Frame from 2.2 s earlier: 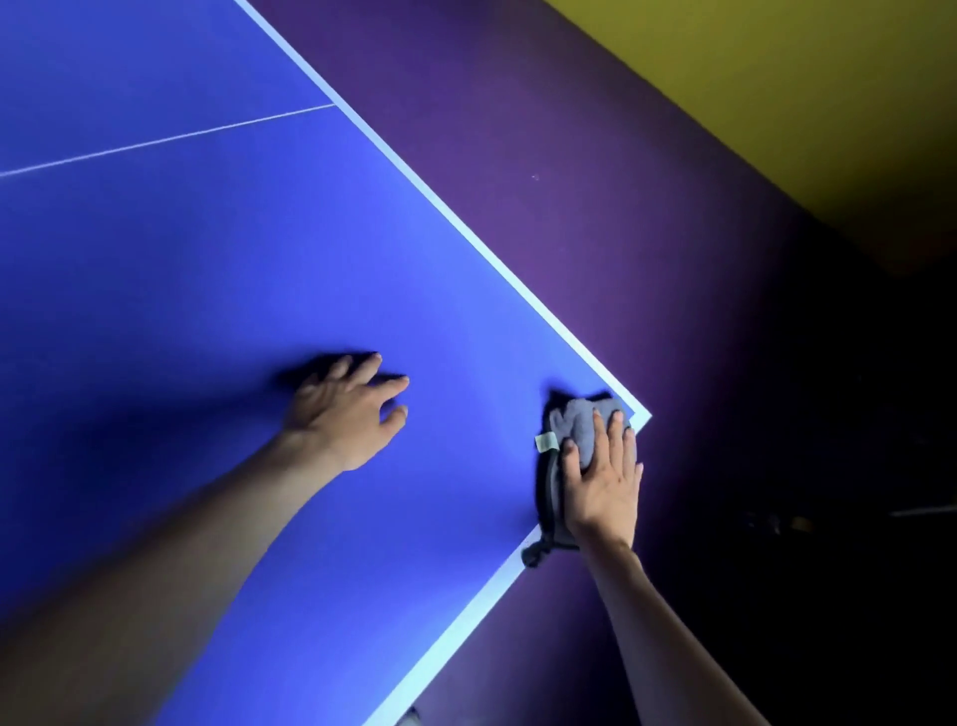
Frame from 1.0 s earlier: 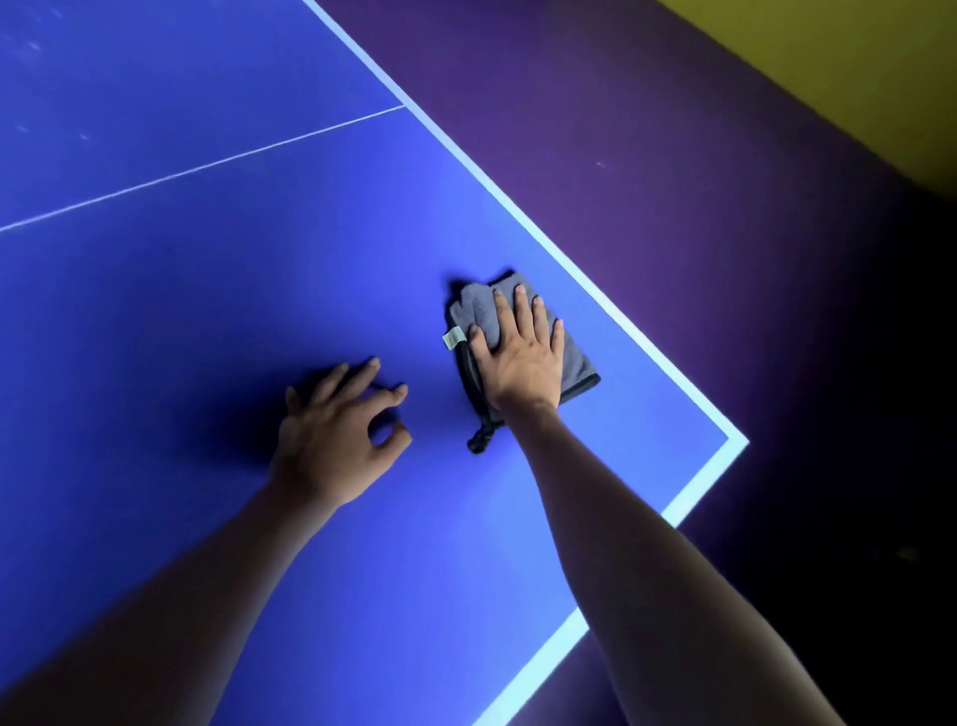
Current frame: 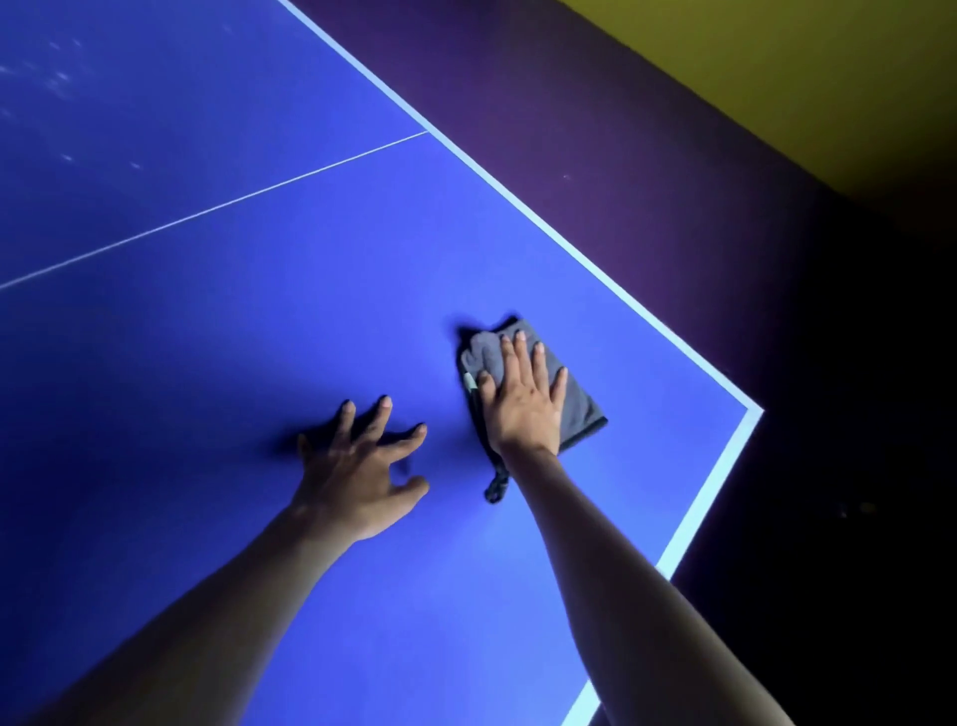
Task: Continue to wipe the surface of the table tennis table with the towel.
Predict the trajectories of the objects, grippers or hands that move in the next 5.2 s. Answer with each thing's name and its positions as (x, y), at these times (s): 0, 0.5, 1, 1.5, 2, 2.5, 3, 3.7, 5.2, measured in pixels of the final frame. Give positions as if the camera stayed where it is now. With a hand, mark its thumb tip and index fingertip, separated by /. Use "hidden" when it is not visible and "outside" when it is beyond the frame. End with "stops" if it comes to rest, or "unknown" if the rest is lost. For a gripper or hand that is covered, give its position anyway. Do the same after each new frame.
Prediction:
gray towel with black trim: (526, 392) (544, 415) (633, 538) (438, 405) (487, 479) (559, 619) (359, 489) outside (239, 695)
left hand: (422, 481)/(423, 423) (413, 468)/(425, 424) (417, 460)/(427, 425) (291, 492)/(307, 440) (279, 481)/(307, 437) (212, 584)/(231, 513) (208, 616)/(244, 519) (229, 606)/(244, 530) outside
right hand: (488, 373)/(511, 341) (503, 407)/(521, 370) (599, 523)/(624, 480) (389, 390)/(423, 351) (440, 471)/(471, 424) (506, 598)/(536, 538) (301, 488)/(338, 428) outside/(487, 656) (160, 703)/(207, 613)

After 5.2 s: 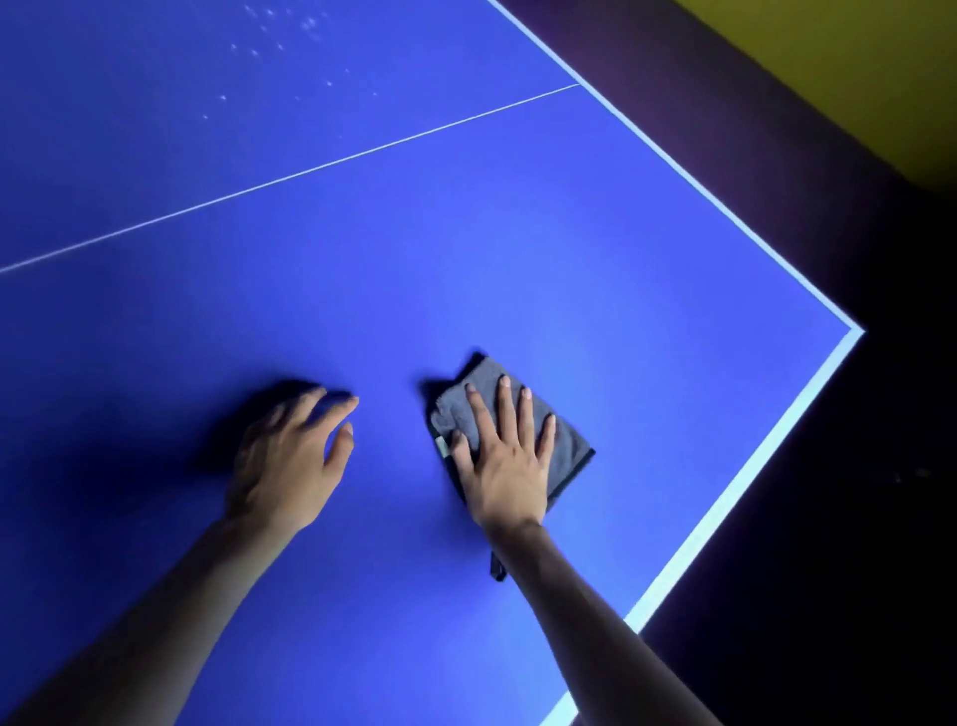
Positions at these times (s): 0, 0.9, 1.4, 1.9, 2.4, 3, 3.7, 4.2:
gray towel with black trim: (507, 440) (567, 547) (581, 625) (481, 471) (571, 578) (687, 466) (809, 331) (774, 312)
left hand: (342, 430)/(346, 408) (390, 500)/(373, 462) (380, 560)/(368, 533) (370, 489)/(362, 499) (478, 439)/(477, 440) (573, 428)/(581, 409) (649, 344)/(649, 331) (651, 344)/(649, 332)
right hand: (461, 435)/(479, 391) (524, 544)/(541, 490) (544, 624)/(567, 570) (434, 465)/(452, 418) (526, 577)/(550, 524) (651, 452)/(672, 419) (784, 313)/(796, 297) (748, 300)/(755, 277)

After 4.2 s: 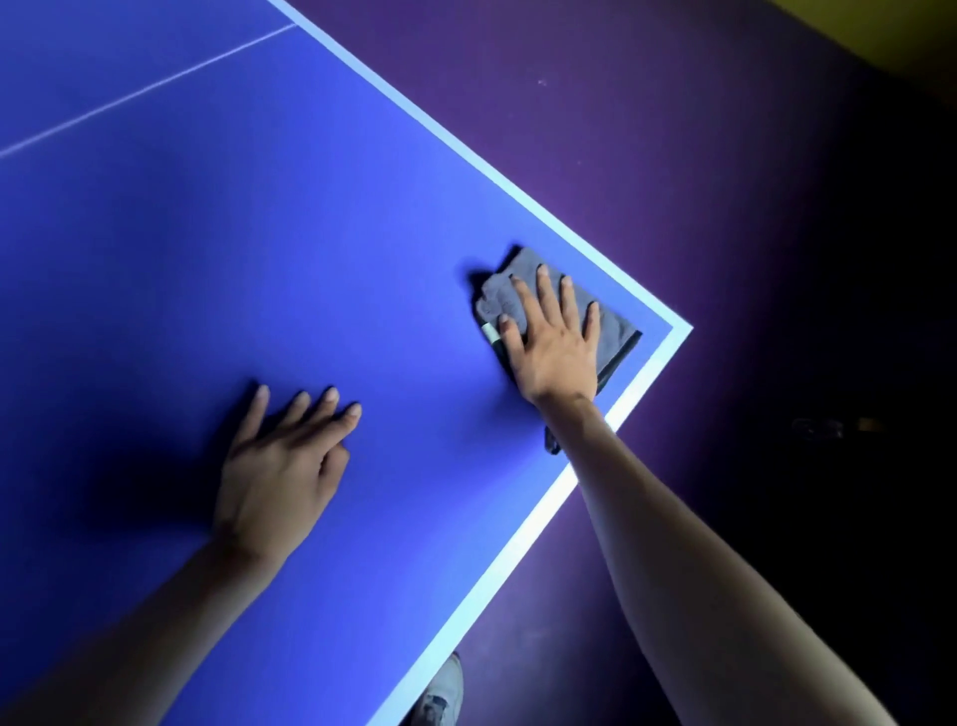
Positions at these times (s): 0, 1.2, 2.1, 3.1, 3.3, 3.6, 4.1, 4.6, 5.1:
gray towel with black trim: (553, 328) outside (470, 332) (357, 345) (239, 421) outside outside (47, 492) (285, 273)
left hand: (321, 435)/(340, 406) outside (255, 414)/(257, 381) (173, 433)/(190, 393) outside outside outside outside (109, 327)/(116, 291)
right hand: (510, 319)/(526, 280) outside (424, 315)/(453, 280) (303, 334)/(330, 291) (175, 414)/(211, 360) outside outside outside/(44, 402) (228, 246)/(263, 214)

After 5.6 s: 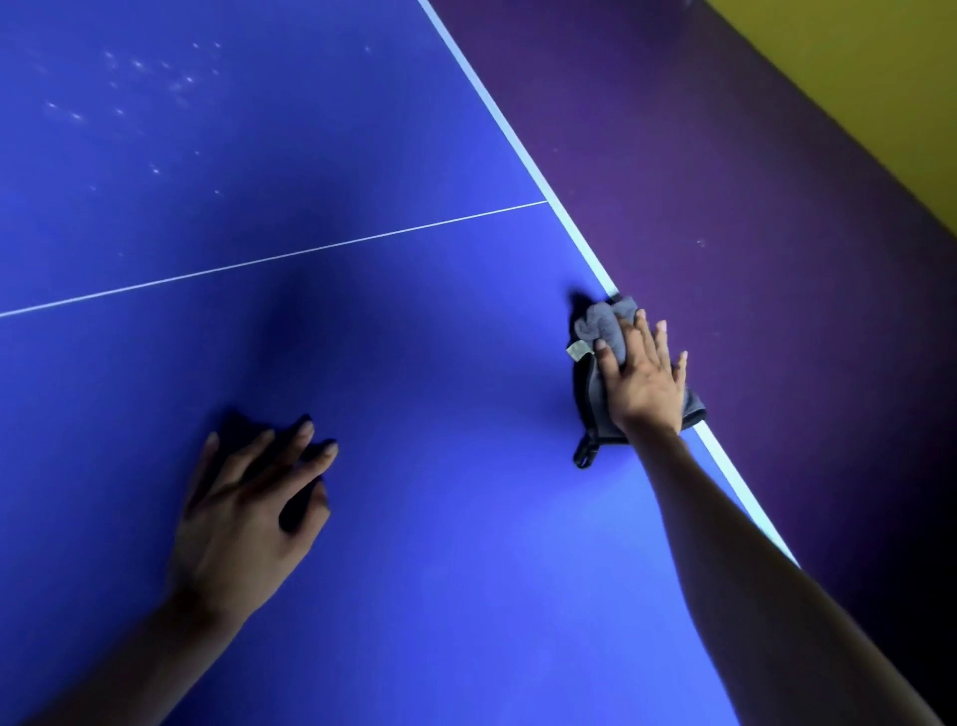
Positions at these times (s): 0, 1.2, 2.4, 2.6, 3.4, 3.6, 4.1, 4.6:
gray towel with black trim: (632, 377) outside (335, 387) (420, 348) (558, 268) (488, 281) (205, 370) outside
left hand: (311, 480)/(320, 442) outside (262, 378)/(291, 329) (367, 339)/(375, 306) (347, 301)/(355, 289) (274, 322)/(287, 306) outside outside
right hand: (603, 347)/(627, 326) outside/(0, 490) (283, 369)/(325, 313) (376, 328)/(406, 282) (523, 246)/(553, 219) (448, 258)/(476, 226) (137, 349)/(188, 296) outside

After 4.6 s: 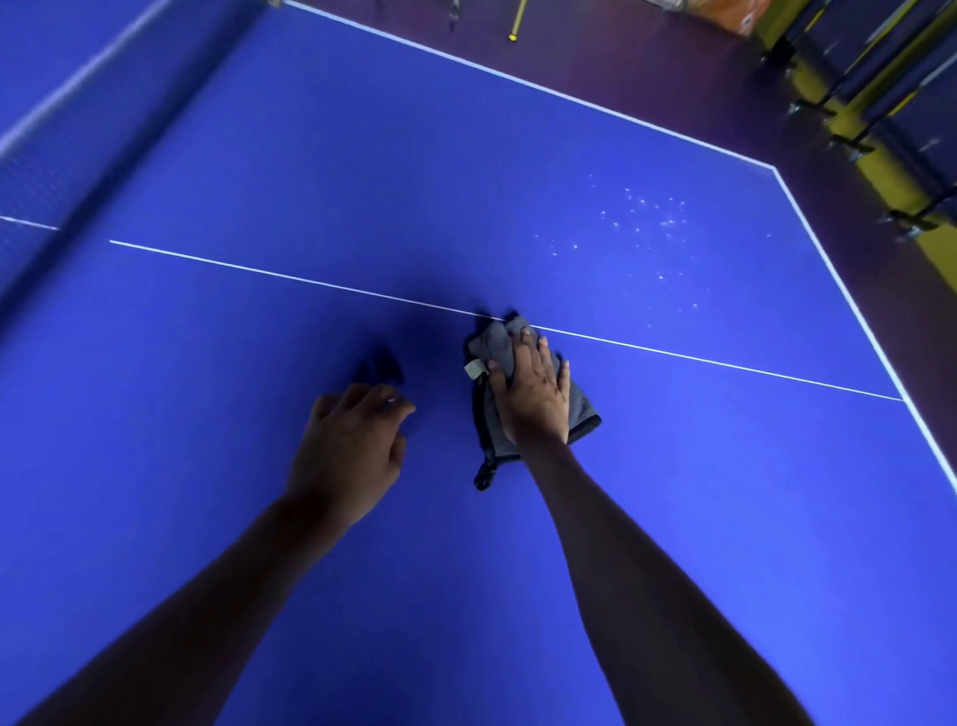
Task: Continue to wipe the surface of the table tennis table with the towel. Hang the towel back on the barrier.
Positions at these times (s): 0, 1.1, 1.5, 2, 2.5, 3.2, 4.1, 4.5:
gray towel with black trim: (525, 392) outside outside hidden hidden outside outside outside
left hand: (381, 438)/(397, 415) outside outside unknown
right hand: (496, 364)/(517, 337) outside outside unknown

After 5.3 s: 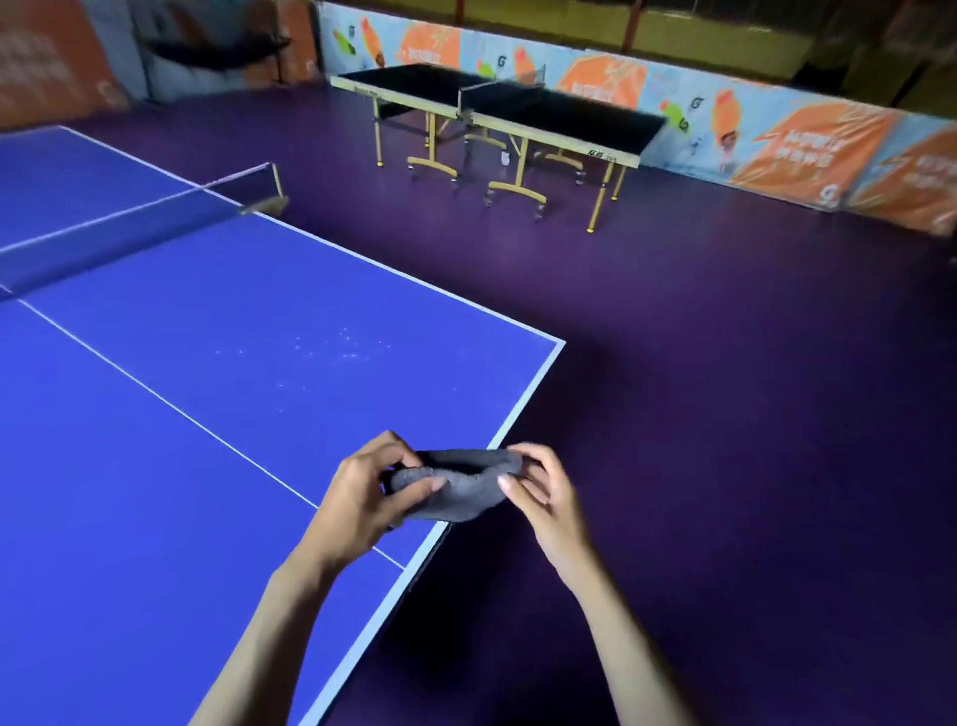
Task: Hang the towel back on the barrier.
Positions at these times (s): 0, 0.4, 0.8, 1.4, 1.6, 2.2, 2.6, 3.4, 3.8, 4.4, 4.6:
gray towel with black trim: (453, 485) (442, 403) (420, 391) (315, 345) (326, 346) (366, 331) (359, 340) (351, 411) (387, 458) (459, 421) (502, 390)
left hand: (440, 480)/(416, 486) (440, 385)/(417, 388) (397, 378)/(378, 387) (310, 307)/(288, 320) (296, 300)/(276, 315) (339, 359)/(326, 356) (345, 359)/(327, 359) (337, 416)/(304, 405) (378, 479)/(345, 459) (458, 443)/(422, 421) (506, 411)/(472, 390)
right hand: (503, 480)/(509, 463) (483, 393)/(492, 386) (429, 352)/(435, 339) (344, 343)/(333, 336) (338, 325)/(339, 333) (373, 310)/(357, 302) (359, 317)/(340, 311) (372, 401)/(352, 386) (407, 437)/(378, 430) (470, 403)/(450, 398) (512, 376)/(494, 369)

